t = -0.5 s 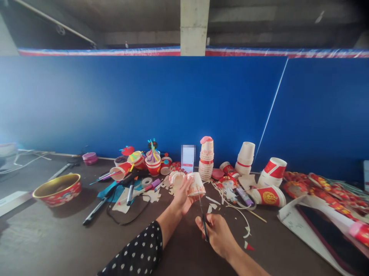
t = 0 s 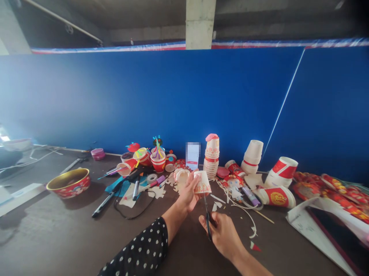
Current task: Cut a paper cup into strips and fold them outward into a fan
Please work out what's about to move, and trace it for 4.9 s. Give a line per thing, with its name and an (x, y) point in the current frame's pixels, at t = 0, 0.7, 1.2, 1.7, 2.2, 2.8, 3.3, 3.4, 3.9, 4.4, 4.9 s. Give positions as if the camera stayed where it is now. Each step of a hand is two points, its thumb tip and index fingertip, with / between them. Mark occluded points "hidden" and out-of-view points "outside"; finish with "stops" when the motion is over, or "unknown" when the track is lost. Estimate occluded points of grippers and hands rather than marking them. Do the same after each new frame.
right hand: (201, 217)/(214, 231) (202, 216)/(215, 230) (202, 216)/(214, 231) (202, 215)/(215, 230) (202, 215)/(215, 230) (202, 215)/(215, 231) (203, 214)/(212, 231) (203, 214)/(212, 232) (203, 212)/(212, 230) stops

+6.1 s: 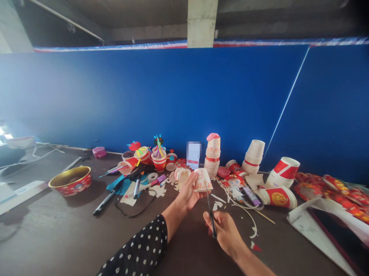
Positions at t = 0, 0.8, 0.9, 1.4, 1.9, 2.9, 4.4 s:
white paper cup with red print: (202, 180) (205, 182) (205, 182) (206, 182) (206, 182) (205, 182) (209, 186)
left hand: (198, 172)/(202, 173) (202, 175)/(201, 171) (202, 175)/(201, 171) (202, 175)/(202, 171) (202, 175)/(202, 171) (201, 175)/(198, 167) (206, 179)/(205, 171)

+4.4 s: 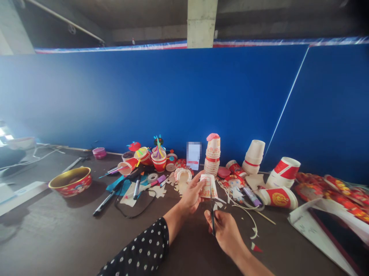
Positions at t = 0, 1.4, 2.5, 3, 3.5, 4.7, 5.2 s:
white paper cup with red print: (209, 186) (208, 186) (206, 186) (201, 180) (201, 181) (204, 183) (204, 183)
left hand: (206, 179)/(205, 171) (205, 179)/(204, 170) (201, 176)/(207, 177) (194, 172)/(204, 175) (195, 172)/(202, 174) (200, 175)/(203, 174) (200, 175)/(203, 175)

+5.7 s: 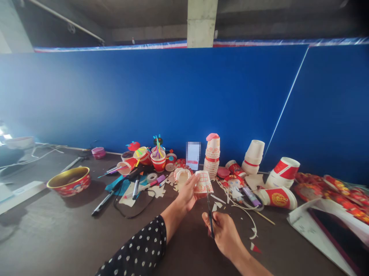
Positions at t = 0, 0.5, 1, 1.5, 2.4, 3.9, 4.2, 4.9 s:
left hand: (200, 174)/(203, 175) (200, 174)/(202, 172) (201, 175)/(202, 170) (204, 178)/(205, 172) (204, 177)/(205, 171) (201, 175)/(199, 168) stops

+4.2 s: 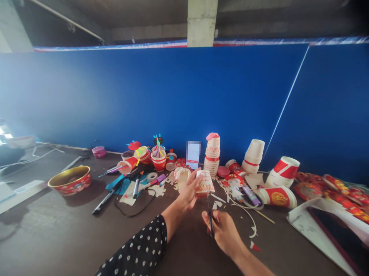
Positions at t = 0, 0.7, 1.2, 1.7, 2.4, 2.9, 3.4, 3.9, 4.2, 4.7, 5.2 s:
left hand: (202, 175)/(200, 168) (202, 175)/(201, 169) (202, 175)/(201, 168) (206, 177)/(205, 171) (207, 178)/(206, 172) (207, 178)/(206, 172) (206, 178)/(206, 172) (207, 178)/(206, 172) (206, 178)/(205, 171) (200, 174)/(205, 173) (197, 173)/(210, 179)

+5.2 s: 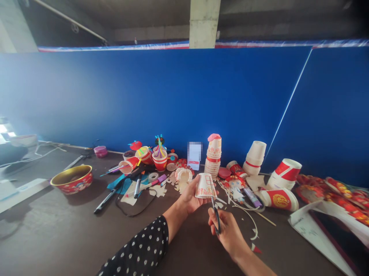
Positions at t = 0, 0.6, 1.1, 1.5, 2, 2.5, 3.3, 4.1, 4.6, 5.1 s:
black-handled scissors: (215, 210) (213, 212) (211, 216) (209, 218) (209, 218) (210, 218) hidden (212, 215) stops
left hand: (199, 174)/(211, 180) (195, 172)/(208, 177) (195, 172)/(205, 175) (195, 172)/(202, 171) (197, 173)/(201, 169) (197, 173)/(202, 170) (197, 173)/(200, 169) (202, 176)/(204, 173) stops
right hand: (208, 208)/(210, 227) (207, 211)/(206, 228) (204, 214)/(208, 231) (202, 216)/(211, 232) stops

